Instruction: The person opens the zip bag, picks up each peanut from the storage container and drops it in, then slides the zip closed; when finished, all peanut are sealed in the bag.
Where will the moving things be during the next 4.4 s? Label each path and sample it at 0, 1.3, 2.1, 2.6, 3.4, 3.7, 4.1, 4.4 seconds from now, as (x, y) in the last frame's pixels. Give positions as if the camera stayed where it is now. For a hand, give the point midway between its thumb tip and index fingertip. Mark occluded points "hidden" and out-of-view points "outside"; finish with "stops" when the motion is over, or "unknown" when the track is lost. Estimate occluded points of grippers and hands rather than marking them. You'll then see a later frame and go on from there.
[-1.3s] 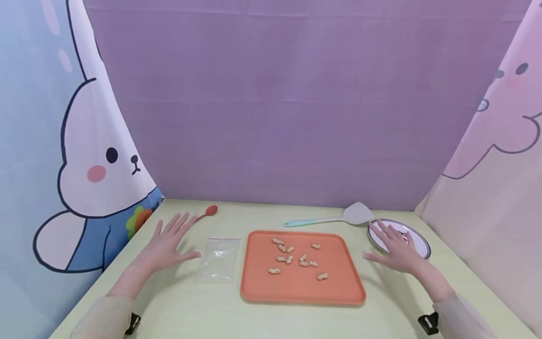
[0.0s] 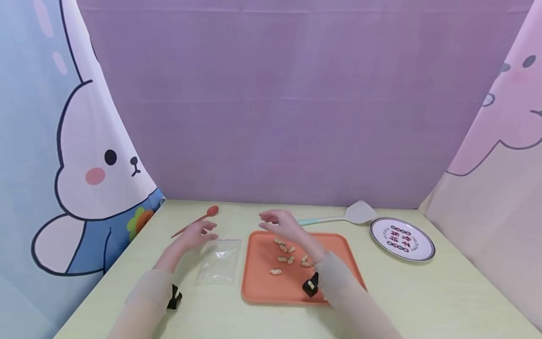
clear plastic zip bag: (219, 261) (223, 263) (230, 246) (231, 236) (236, 232) (235, 233) stops
left hand: (215, 232) (220, 237) (232, 234) (230, 235) (225, 240) (226, 239) (224, 233) (220, 234)
right hand: (257, 220) (234, 239) (234, 239) (236, 238) (248, 229) (244, 229) (238, 230) (242, 231)

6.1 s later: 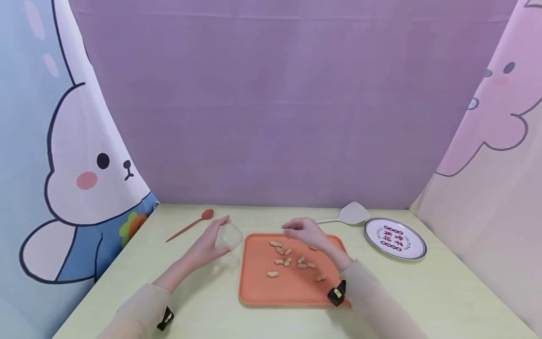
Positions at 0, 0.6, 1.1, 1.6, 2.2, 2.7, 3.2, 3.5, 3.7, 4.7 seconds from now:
peanut in shell: (313, 248) (313, 248) (315, 250) (319, 257) (320, 255) (312, 244) (294, 240) (281, 237) (272, 236) (241, 241)
left hand: (226, 233) (227, 236) (227, 238) (227, 239) (230, 240) (235, 244) stops
right hand: (281, 230) (313, 242) (313, 252) (318, 257) (319, 257) (311, 245) (292, 243) (279, 240) (269, 238) (241, 241)

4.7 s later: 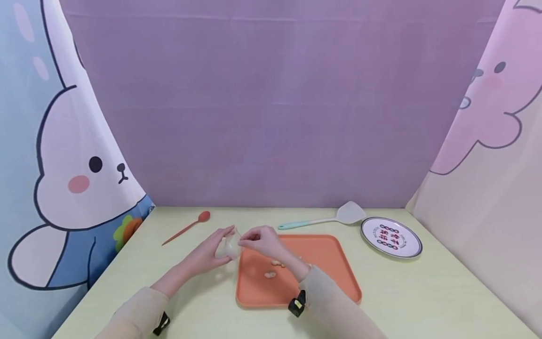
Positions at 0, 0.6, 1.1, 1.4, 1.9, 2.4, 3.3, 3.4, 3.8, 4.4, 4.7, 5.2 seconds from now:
peanut in shell: (318, 278) (318, 278) (318, 278) (318, 278) (318, 278) (318, 278) (318, 275) (318, 275) (319, 276) (308, 257) (291, 250) (262, 243)
right hand: (238, 243) (238, 244) (249, 242) (267, 244) (295, 253) (315, 266) (318, 277) (318, 276) (320, 278) (308, 260) (292, 254) (261, 246)

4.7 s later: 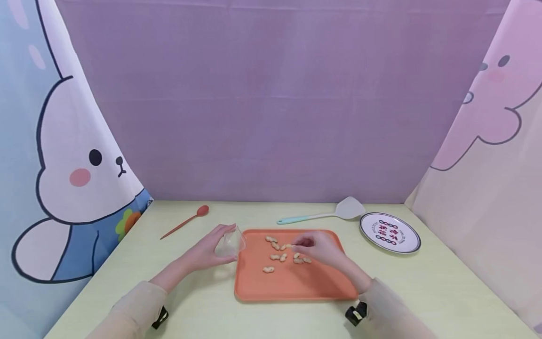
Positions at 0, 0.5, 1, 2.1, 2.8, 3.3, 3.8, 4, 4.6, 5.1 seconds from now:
peanut in shell: (289, 246) (260, 238) (238, 242) hidden hidden hidden hidden hidden hidden hidden
peanut in shell: (307, 260) (307, 260) (307, 260) (307, 260) (307, 260) (306, 261) (305, 262) (305, 263) (304, 253) (292, 249)
right hand: (290, 249) (259, 241) (239, 243) (274, 242) (303, 253) (304, 261) (304, 262) (305, 263) (304, 256) (290, 252)

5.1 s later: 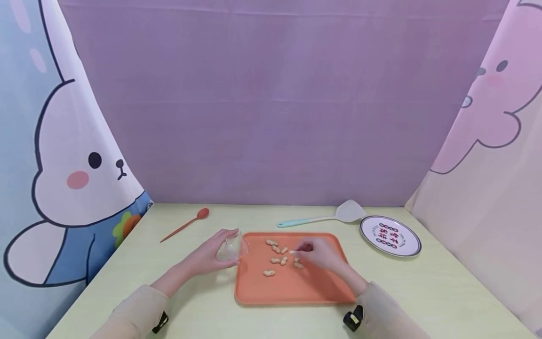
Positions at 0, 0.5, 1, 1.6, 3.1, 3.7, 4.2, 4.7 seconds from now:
peanut in shell: (293, 251) (271, 245) (247, 247) hidden hidden hidden hidden hidden
right hand: (291, 255) (269, 248) (246, 249) (240, 249) (295, 262) (296, 267) (296, 269) (302, 268)

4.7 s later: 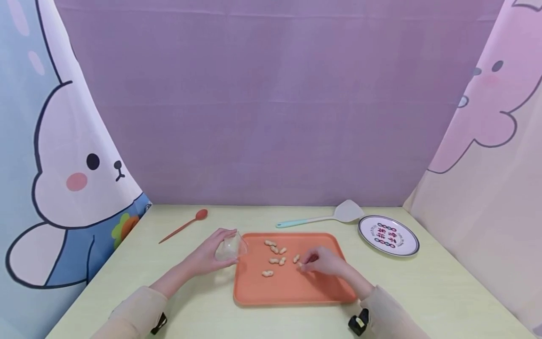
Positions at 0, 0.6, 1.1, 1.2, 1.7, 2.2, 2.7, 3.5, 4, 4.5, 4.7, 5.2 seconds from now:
peanut in shell: (301, 265) (293, 255) (270, 245) (264, 244) (243, 245) hidden hidden hidden hidden hidden hidden hidden
right hand: (300, 268) (290, 257) (267, 247) (261, 246) (241, 247) (237, 248) (248, 248) (266, 265) (263, 275) (266, 279) stops

